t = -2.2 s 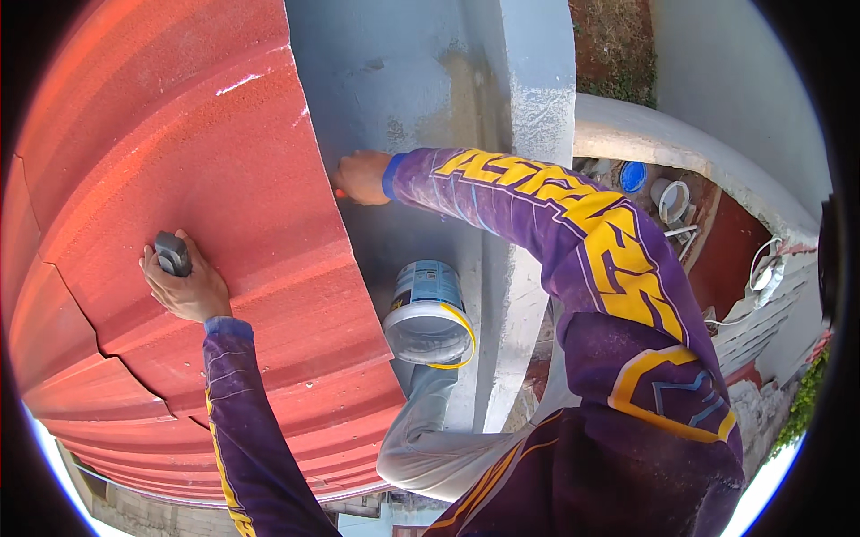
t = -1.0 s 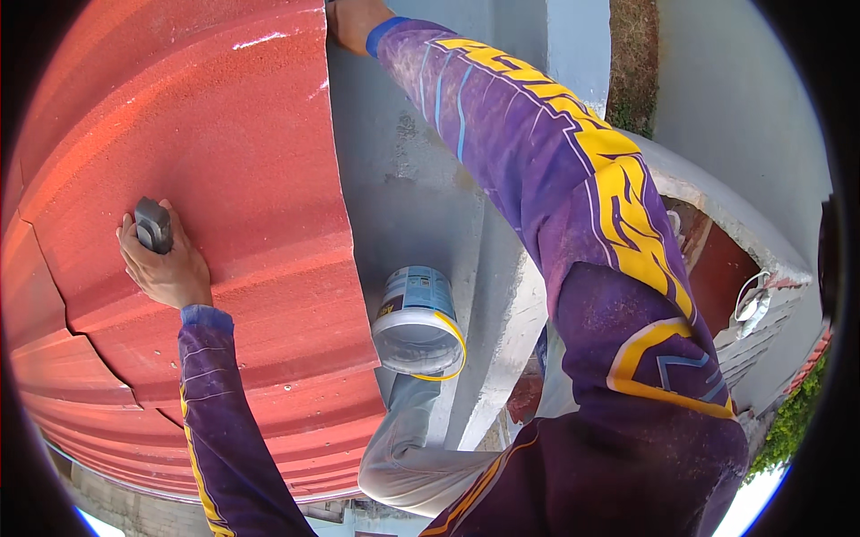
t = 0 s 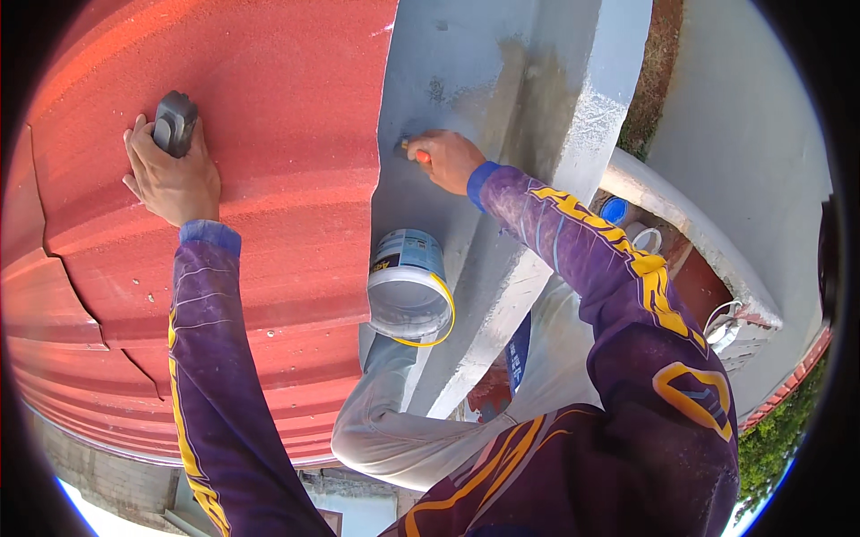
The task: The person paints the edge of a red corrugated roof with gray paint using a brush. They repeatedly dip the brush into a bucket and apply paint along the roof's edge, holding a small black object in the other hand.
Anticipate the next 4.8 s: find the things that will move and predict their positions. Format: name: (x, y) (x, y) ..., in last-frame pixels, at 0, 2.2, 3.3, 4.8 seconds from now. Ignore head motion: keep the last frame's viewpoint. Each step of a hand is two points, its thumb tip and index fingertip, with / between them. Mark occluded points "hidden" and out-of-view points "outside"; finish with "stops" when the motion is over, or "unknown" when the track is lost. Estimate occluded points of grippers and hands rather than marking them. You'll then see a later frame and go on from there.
paintbrush with orange-tipped wooden handle: (415, 152) (431, 312) (433, 123) (420, 96)
small black handheld device: (175, 124) hidden (179, 163) (172, 169)
right hand: (421, 165)/(413, 163) (438, 312)/(437, 299) (437, 121)/(437, 105) (430, 89)/(417, 85)

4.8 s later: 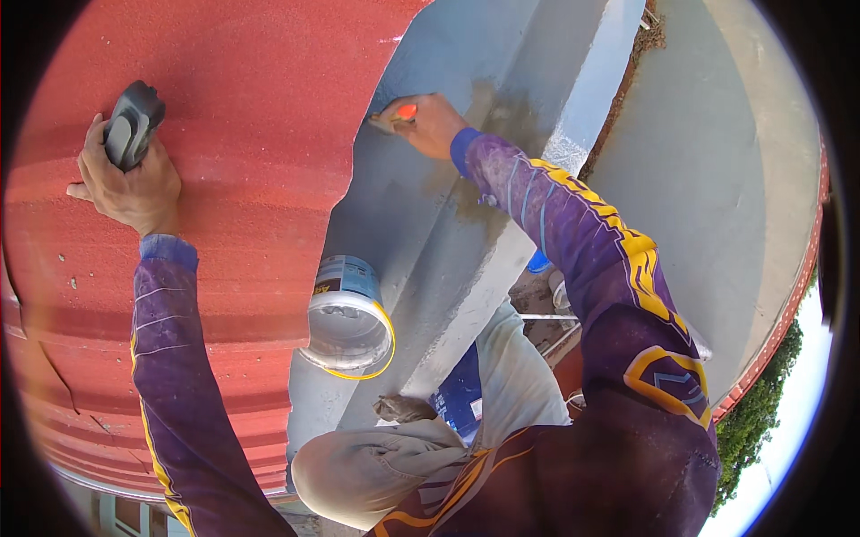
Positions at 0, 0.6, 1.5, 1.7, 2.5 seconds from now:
paintbrush with orange-tipped wooden handle: (392, 117) (355, 156) (390, 55) (375, 221) (416, 81)
small black handheld device: (133, 125) (128, 122) (112, 118) (128, 116) (133, 113)
left hand: (143, 121)/(113, 116) (139, 116)/(111, 109) (127, 117)/(101, 120) (137, 110)/(109, 113) (141, 99)/(113, 98)
right hand: (404, 112)/(392, 106) (362, 160)/(360, 155) (391, 70)/(382, 64) (386, 208)/(382, 210) (410, 107)/(401, 100)

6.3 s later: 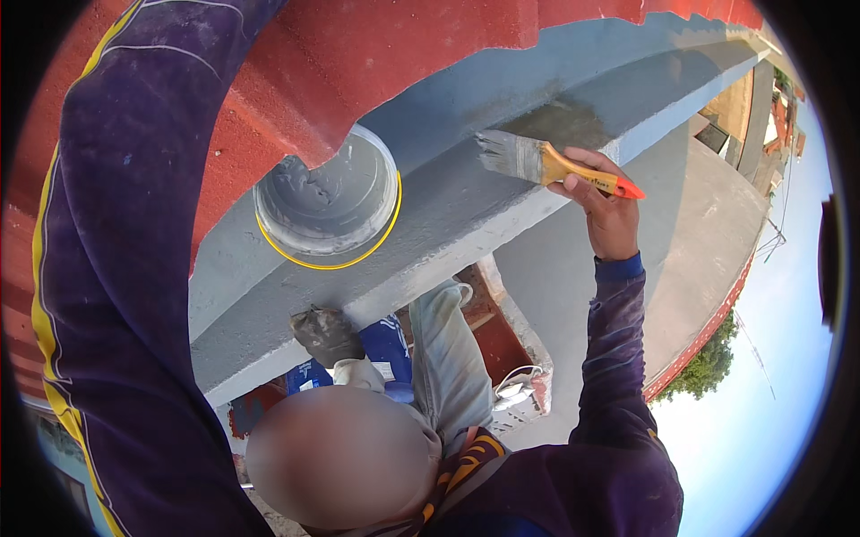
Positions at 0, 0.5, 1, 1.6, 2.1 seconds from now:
paintbrush with orange-tipped wooden handle: (554, 164) (557, 95) (474, 118) (493, 110) (456, 119)
right hand: (567, 172)/(562, 153) (553, 101)/(545, 93) (487, 122)/(476, 114) (501, 111)/(495, 104) (462, 122)/(465, 118)

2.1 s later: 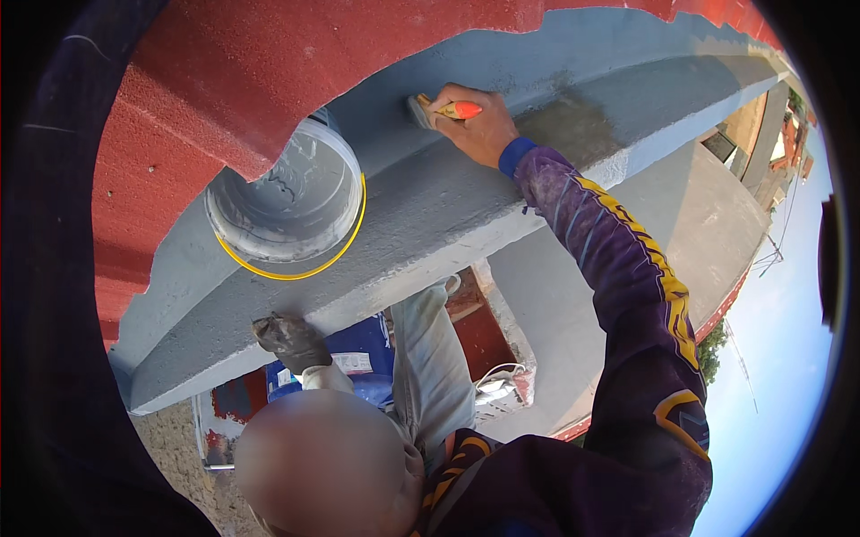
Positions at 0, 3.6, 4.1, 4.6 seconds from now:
paintbrush with orange-tipped wooden handle: (438, 110) (578, 27) hidden hidden
right hand: (445, 114)/(449, 109) (565, 14)/(558, 11) (427, 2)/outside outside

